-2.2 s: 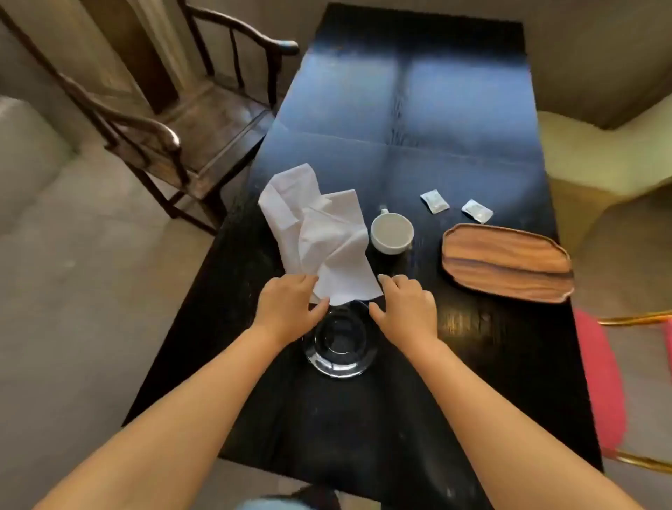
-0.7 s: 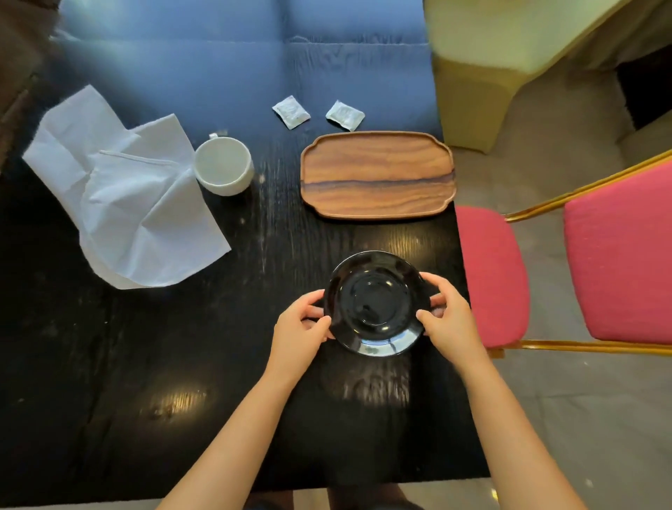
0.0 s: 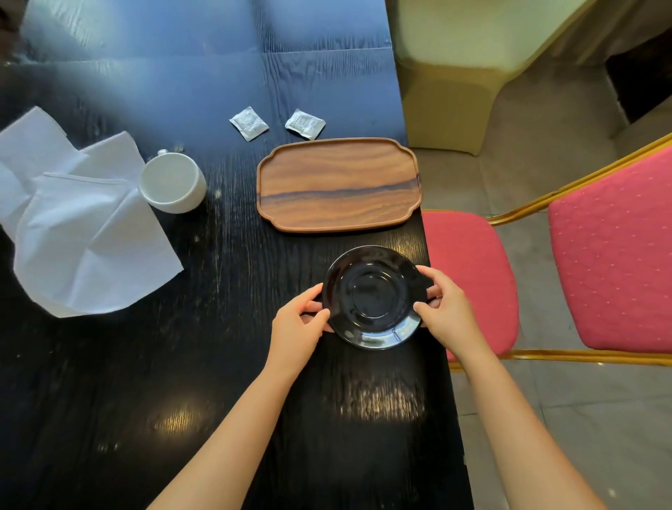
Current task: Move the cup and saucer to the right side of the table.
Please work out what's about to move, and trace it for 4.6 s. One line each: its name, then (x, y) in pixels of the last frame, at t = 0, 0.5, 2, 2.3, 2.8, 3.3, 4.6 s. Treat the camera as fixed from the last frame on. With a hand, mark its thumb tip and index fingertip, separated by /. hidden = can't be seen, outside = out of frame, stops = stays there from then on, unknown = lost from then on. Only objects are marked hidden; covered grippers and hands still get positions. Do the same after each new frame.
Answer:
white cup: (172, 182) (172, 182) (207, 206) (301, 218) (375, 279) (378, 291) (389, 288)
left hand: (326, 311)/(322, 279) (314, 304)/(312, 279) (201, 243)/(196, 232) (287, 263)/(280, 238) (345, 286)/(348, 263) (350, 296)/(347, 272) (213, 283)/(209, 268)
right hand: (419, 306)/(412, 268) (422, 282)/(429, 253) (221, 215)/(229, 190) (321, 231)/(318, 200) (399, 293)/(397, 264) (404, 295)/(402, 272) (269, 263)/(264, 225)

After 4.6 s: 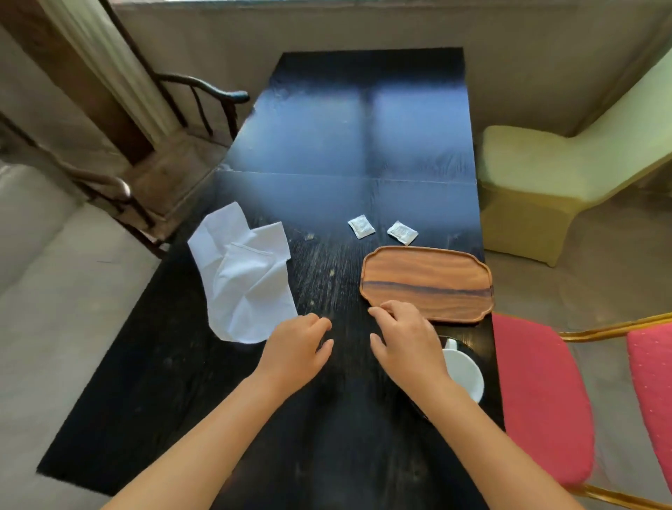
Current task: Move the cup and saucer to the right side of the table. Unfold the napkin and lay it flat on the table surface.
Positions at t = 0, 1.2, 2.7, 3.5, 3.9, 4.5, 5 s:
white cloth napkin: (245, 273) (183, 257) (207, 340) (200, 373) (216, 367) (222, 359) (219, 359)
left hand: (332, 338)/(329, 328) (136, 233)/(139, 240) (116, 433)/(117, 429) (172, 443)/(178, 405) (149, 418)/(153, 381) (195, 383)/(208, 350) (199, 325)/(201, 294)
right hand: (372, 333)/(372, 306) (215, 271)/(207, 274) (247, 458)/(242, 457) (195, 455)/(210, 417) (251, 441)/(280, 408) (232, 385)/(245, 352) (233, 343)/(252, 312)

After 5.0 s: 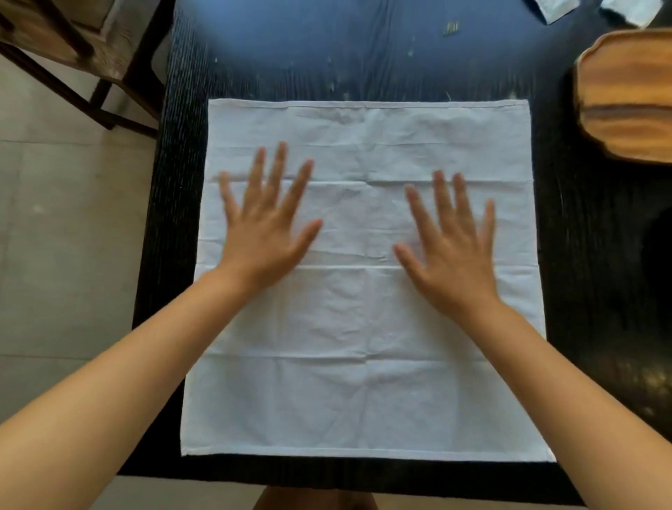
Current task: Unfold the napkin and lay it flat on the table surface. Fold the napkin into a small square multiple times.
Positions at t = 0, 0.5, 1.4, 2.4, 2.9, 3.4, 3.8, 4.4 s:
white cloth napkin: (366, 269) (367, 269) (366, 276) (364, 342) (364, 258) (358, 230) (361, 234) (378, 335)
left hand: (319, 217)/(304, 160) (302, 173)/(301, 116) (302, 449)/(292, 386) (236, 451)/(254, 431) (231, 195)/(238, 190) (246, 145)/(251, 145) (254, 145)/(259, 146) (340, 273)/(332, 226)
right hand: (396, 242)/(414, 184) (428, 166)/(436, 114) (446, 429)/(439, 375) (491, 477)/(485, 473) (497, 197)/(493, 194) (464, 135)/(458, 140) (462, 143)/(459, 144) (448, 270)/(458, 225)

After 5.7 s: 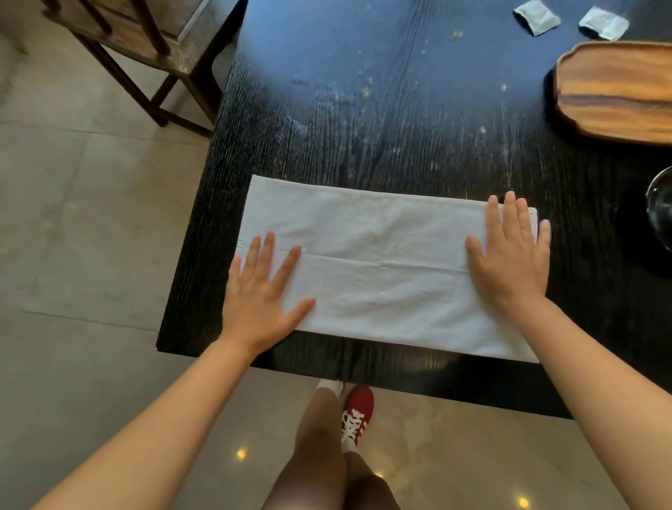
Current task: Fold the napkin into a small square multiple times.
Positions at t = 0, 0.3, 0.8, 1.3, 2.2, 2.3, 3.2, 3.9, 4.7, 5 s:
white cloth napkin: (383, 266) (386, 269) (384, 287) (384, 300) (363, 298) (355, 294) (313, 286) (307, 285) (305, 278) (310, 280)
left hand: (309, 296)/(293, 244) (309, 296)/(292, 242) (313, 319)/(292, 263) (386, 360)/(376, 300) (468, 260)/(458, 267) (447, 252)/(438, 246) (245, 240)/(249, 237) (232, 244)/(233, 215) (261, 255)/(256, 215) (261, 256)/(257, 217)
right hand: (472, 234)/(498, 198) (328, 305)/(340, 259) (463, 342)/(487, 294) (513, 362)/(552, 333) (458, 332)/(456, 325) (422, 323)/(421, 316) (241, 331)/(234, 312) (232, 332)/(240, 287) (307, 280)/(326, 236) (308, 256)/(319, 213)

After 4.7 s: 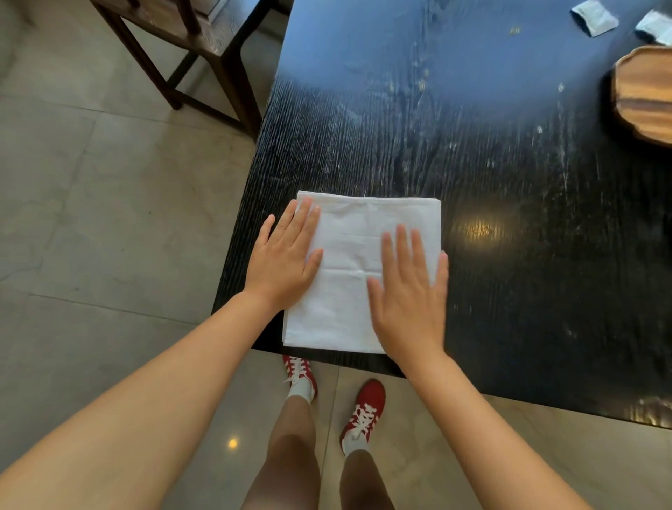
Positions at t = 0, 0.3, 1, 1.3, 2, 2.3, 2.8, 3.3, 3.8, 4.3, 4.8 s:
white cloth napkin: (362, 272) (362, 274) (365, 278) (369, 289) (399, 338) (400, 319) (402, 306) (391, 301) (403, 302) (403, 331) (416, 329)
left hand: (318, 247)/(311, 206) (318, 248)/(311, 208) (334, 354)/(340, 316) (299, 364)/(322, 345) (317, 375)/(325, 356) (323, 301)/(330, 287) (381, 304)/(377, 254) (388, 312)/(385, 265) (385, 300)/(386, 252) (433, 337)/(446, 280) (426, 340)/(441, 286)
right hand: (373, 274)/(392, 231) (364, 251)/(375, 207) (419, 346)/(417, 300) (421, 388)/(420, 343) (493, 389)/(480, 378) (495, 312)/(495, 310) (436, 301)/(445, 260) (402, 312)/(407, 269) (428, 347)/(442, 299) (449, 401)/(431, 378) (439, 403)/(429, 379)

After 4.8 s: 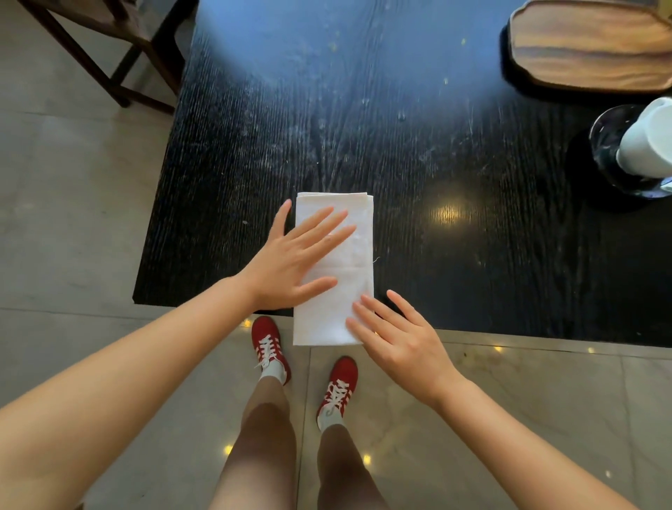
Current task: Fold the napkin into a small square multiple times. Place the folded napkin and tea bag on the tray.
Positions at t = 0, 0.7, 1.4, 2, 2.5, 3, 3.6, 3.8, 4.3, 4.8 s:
white cloth napkin: (334, 268) (327, 238) (327, 223) (324, 228) (330, 255) (332, 268) (360, 285) (408, 273) (535, 168) (585, 47)
left hand: (338, 274)/(351, 224) (297, 277)/(306, 261) (319, 241)/(306, 198) (320, 243)/(313, 204) (323, 271)/(319, 228) (299, 255)/(298, 253) (329, 269)/(336, 261) (374, 275)/(379, 243) (484, 165)/(485, 133) (529, 34)/(533, 23)
right hand: (367, 340)/(353, 316) (359, 259)/(362, 244) (352, 190)/(358, 162) (334, 234)/(337, 194) (335, 264)/(342, 223) (362, 262)/(366, 242) (393, 292)/(384, 284) (450, 281)/(444, 270) (606, 181)/(596, 167) (650, 49)/(670, 34)

